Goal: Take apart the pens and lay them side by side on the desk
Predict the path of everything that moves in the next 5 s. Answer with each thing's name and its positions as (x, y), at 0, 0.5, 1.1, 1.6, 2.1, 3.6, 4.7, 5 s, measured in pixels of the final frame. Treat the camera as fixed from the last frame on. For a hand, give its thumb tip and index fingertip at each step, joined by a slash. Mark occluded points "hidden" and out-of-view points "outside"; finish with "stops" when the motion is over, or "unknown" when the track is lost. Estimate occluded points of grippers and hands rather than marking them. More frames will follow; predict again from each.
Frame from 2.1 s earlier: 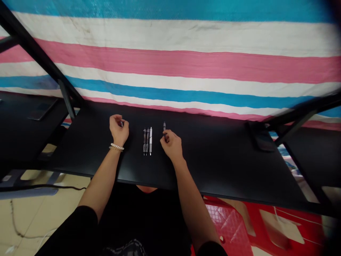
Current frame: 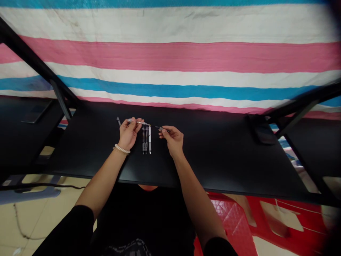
clear pen with grey grip: (141, 123) (142, 124) (142, 123) (149, 129) (147, 128) (118, 129) hidden hidden
white pen: (150, 139) (150, 139) (150, 139) (150, 139) (150, 139) (150, 139) (151, 138) (155, 134)
left hand: (135, 117)/(134, 121) (137, 117)/(135, 122) (136, 117)/(135, 121) (144, 122)/(142, 124) (141, 120)/(139, 122) (102, 115)/(110, 121) unknown
right hand: (161, 129)/(162, 128) (162, 129)/(162, 128) (162, 129)/(163, 128) (154, 133)/(156, 132) (154, 134)/(154, 131) (159, 128)/(157, 136) (149, 144)/(151, 145) (155, 142)/(154, 140)

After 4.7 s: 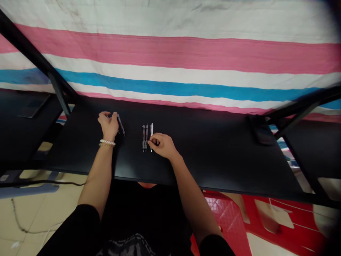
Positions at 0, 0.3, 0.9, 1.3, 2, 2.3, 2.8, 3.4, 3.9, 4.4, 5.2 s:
white pen: (152, 136) (155, 132) (149, 129) (151, 127) (150, 125) (150, 125) (143, 121) (150, 126) stops
right hand: (149, 142)/(151, 143) (155, 140)/(154, 138) (153, 134)/(153, 133) (157, 129)/(154, 132) (158, 129)/(158, 129) (157, 131)/(158, 127) (160, 127)/(160, 127) (158, 130)/(158, 129) (158, 131)/(157, 130) (158, 130)/(157, 130) (157, 129)/(158, 126)

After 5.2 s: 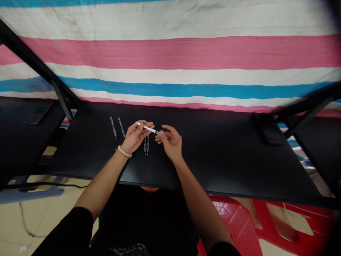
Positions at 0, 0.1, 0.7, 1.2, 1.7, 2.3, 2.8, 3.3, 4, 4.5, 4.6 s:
white pen: (151, 129) (151, 129) (149, 128) (149, 129) (147, 130) (131, 138) (123, 135) (120, 132) (116, 128) stops
clear pen with grey grip: (148, 144) (148, 144) (148, 144) (148, 144) (148, 144) (148, 144) (148, 144) (149, 140) (156, 135) stops
left hand: (144, 123)/(145, 123) (142, 122)/(144, 122) (140, 120)/(142, 121) (141, 121)/(143, 121) (138, 119)/(142, 120) (123, 119)/(132, 116) (112, 116)/(123, 113) unknown
right hand: (158, 132)/(159, 129) (156, 134)/(160, 128) (157, 133)/(156, 134) (157, 134)/(156, 132) (153, 137)/(151, 137) (153, 137)/(153, 137) (152, 138)/(152, 138) (146, 147)/(147, 147) (155, 137)/(156, 137) (155, 134)/(159, 134) (155, 134)/(159, 134)

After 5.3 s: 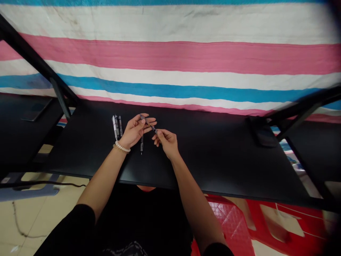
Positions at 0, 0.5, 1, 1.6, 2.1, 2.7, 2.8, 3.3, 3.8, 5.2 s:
clear pen with grey grip: (150, 125) (151, 126) (149, 126) (150, 126) (146, 122) (150, 127) (149, 127) (148, 126) (148, 127) (110, 128)
left hand: (147, 120)/(148, 117) (145, 120)/(146, 120) (142, 119)/(143, 119) (143, 119)/(142, 120) (135, 116)/(136, 116) (143, 119)/(144, 119) (143, 119)/(144, 119) (141, 118)/(142, 119) (142, 119)/(142, 119) (94, 111)/(100, 114)
right hand: (156, 131)/(153, 132) (155, 132)/(155, 128) (157, 131)/(158, 128) (157, 130)/(158, 127) (161, 129)/(160, 127) (156, 130)/(157, 130) (156, 130)/(156, 130) (157, 130)/(156, 133) (157, 130)/(155, 136) (153, 134)/(153, 137)

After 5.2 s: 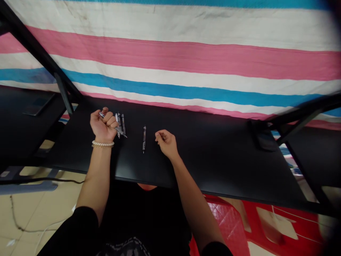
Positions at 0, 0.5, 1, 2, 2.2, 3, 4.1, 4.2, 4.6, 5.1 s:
clear pen with grey grip: (144, 139) (144, 139) (156, 138) (158, 125) (157, 126) (156, 125) (155, 124) (155, 125) (153, 125) (150, 124)
right hand: (156, 133)/(156, 136) (143, 146)/(144, 144) (150, 143)/(149, 143) (163, 126)/(160, 133) (162, 128)/(159, 134) (159, 131)/(160, 130) (158, 132)/(160, 128) (161, 129)/(159, 127) (160, 130)/(158, 128) (162, 129)/(161, 127)

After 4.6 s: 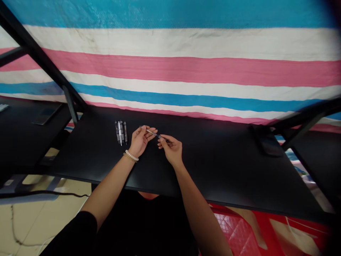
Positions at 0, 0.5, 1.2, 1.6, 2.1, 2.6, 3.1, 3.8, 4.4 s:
clear pen with grey grip: (153, 133) (151, 132) (154, 134) (153, 134) (152, 134) (153, 135) (153, 136) (143, 138) (139, 141)
left hand: (146, 125)/(149, 128) (139, 122)/(142, 126) (145, 124)/(148, 128) (143, 123)/(146, 127) (143, 123)/(146, 127) (144, 123)/(147, 127) (145, 123)/(148, 127) (135, 121)/(143, 127) (130, 123)/(138, 128)
right hand: (160, 137)/(159, 135) (163, 136)/(162, 134) (158, 139)/(161, 134) (160, 137)/(159, 139) (160, 138)/(158, 139) (158, 139)/(159, 135) (159, 139)/(157, 148) (155, 141)/(154, 146) (158, 138)/(155, 143)

